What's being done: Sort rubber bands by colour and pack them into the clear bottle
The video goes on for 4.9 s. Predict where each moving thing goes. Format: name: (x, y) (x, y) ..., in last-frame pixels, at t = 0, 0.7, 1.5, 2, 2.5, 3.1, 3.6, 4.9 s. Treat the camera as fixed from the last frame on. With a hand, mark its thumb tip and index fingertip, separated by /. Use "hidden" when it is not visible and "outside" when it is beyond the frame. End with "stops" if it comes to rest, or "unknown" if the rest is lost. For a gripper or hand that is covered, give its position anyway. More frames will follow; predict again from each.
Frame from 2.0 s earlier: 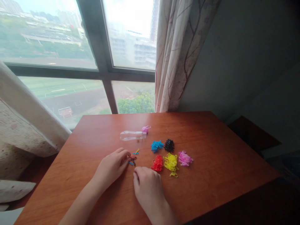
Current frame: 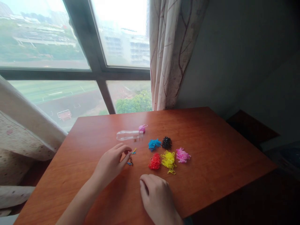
black rubber band: (131, 164) (132, 163) (169, 142) hidden hidden hidden hidden hidden
black rubber band: (130, 158) (130, 158) (130, 158) (130, 158) (130, 158) (130, 158) (128, 158) (168, 139)
left hand: (130, 153)/(131, 154) (125, 158)/(126, 159) (126, 157)/(126, 160) (125, 158)/(126, 160) (124, 158)/(126, 160) (125, 158)/(127, 160) (126, 158)/(126, 161) (164, 143)/(166, 144)
right hand: (146, 182)/(142, 187) (136, 166)/(136, 165) (171, 143)/(169, 146) (174, 143)/(171, 145) (145, 167)/(143, 170) (138, 175)/(135, 178) (136, 176)/(134, 179) (136, 184)/(132, 181)

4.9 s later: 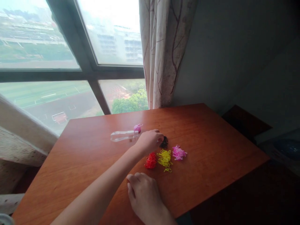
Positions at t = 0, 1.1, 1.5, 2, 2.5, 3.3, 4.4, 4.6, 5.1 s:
blue rubber band: (123, 165) (123, 165) (123, 166) (153, 141) hidden hidden hidden hidden hidden
blue rubber band: (128, 155) (128, 155) (128, 155) (128, 155) (128, 155) (129, 154) (137, 152) (147, 141) (152, 139)
left hand: (160, 142)/(162, 143) (122, 155)/(124, 156) (123, 156)/(124, 157) (123, 156)/(125, 158) (123, 156)/(126, 159) (126, 156)/(128, 156) (133, 152)/(135, 154) (145, 142)/(146, 144) (153, 136)/(152, 131)
right hand: (132, 185)/(128, 182) (128, 170)/(127, 168) (128, 168)/(127, 169) (157, 140)/(156, 141) (156, 140)/(155, 142) (140, 156)/(138, 157) (134, 183)/(130, 186) (133, 186)/(129, 189) (133, 186)/(129, 190)

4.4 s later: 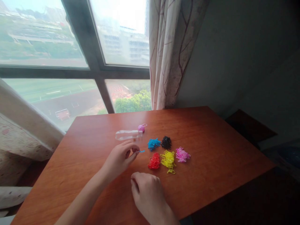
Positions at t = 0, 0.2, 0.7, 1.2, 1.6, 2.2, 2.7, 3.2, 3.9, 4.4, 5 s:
blue rubber band: (142, 151) (151, 141) (156, 140) hidden hidden hidden hidden hidden hidden hidden hidden
yellow rubber band: (132, 152) (132, 152) (132, 152) (132, 152) (129, 156) (169, 158) hidden hidden hidden hidden hidden
left hand: (137, 152)/(139, 154) (149, 142)/(150, 144) (157, 136)/(156, 132) (126, 153)/(127, 155) (126, 154)/(127, 155) (126, 156)/(127, 157) (126, 156)/(128, 158) (127, 156)/(128, 158) (127, 156)/(128, 161) (126, 161)/(126, 165) (126, 162)/(126, 164)
right hand: (137, 182)/(133, 185) (136, 185)/(132, 188) (135, 185)/(132, 188) (133, 174)/(133, 173) (138, 158)/(136, 159) (174, 159)/(172, 161) (176, 167)/(173, 169) (177, 177)/(170, 175) (128, 172)/(130, 181) (125, 160)/(124, 170) (125, 161)/(125, 171)

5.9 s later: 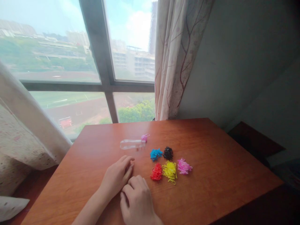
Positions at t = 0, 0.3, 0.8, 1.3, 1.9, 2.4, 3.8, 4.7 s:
clear plastic bottle: (133, 144) (133, 144) (133, 144) (131, 158) (133, 160) (137, 162) (143, 167) (142, 167)
bunch of red rubber bands: (157, 172) (157, 172) (157, 172) (157, 172) (155, 172) (156, 168) (158, 158) (155, 156)
left hand: (132, 164)/(135, 162) (134, 151)/(135, 141) (134, 151)/(135, 141) (134, 163)/(134, 154) (134, 164)/(136, 156) (136, 166)/(140, 156) (138, 174)/(147, 163) (140, 175)/(146, 164)
right hand: (125, 197)/(124, 199) (125, 195)/(123, 199) (125, 197)/(122, 198) (156, 177)/(157, 165) (158, 175)/(155, 169) (158, 169)/(155, 171) (158, 163)/(154, 160) (156, 157)/(152, 160)

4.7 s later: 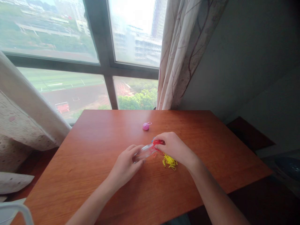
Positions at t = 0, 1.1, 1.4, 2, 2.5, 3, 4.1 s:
bunch of red rubber bands: (158, 144) (153, 145) (153, 143) (152, 142) (152, 141) (152, 142) (143, 150)
right hand: (157, 145)/(153, 147) (157, 144)/(152, 144) (157, 142)/(151, 143) (153, 141)/(149, 140) (155, 139)/(150, 138) (157, 141)/(151, 142) (159, 142)/(152, 143)

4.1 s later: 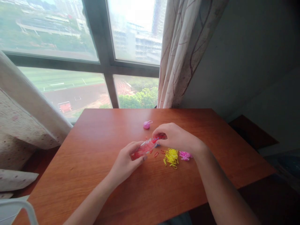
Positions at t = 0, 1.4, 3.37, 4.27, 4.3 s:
clear plastic bottle: (143, 149) (132, 141) (133, 144) stops
bunch of red rubber bands: (144, 149) (130, 146) (130, 148) stops
left hand: (146, 156)/(149, 145) (141, 147)/(138, 138) stops
right hand: (160, 141)/(153, 141) (164, 139)/(163, 143) (154, 147)/(153, 148) (158, 153)/(156, 155) (158, 153)/(156, 154)

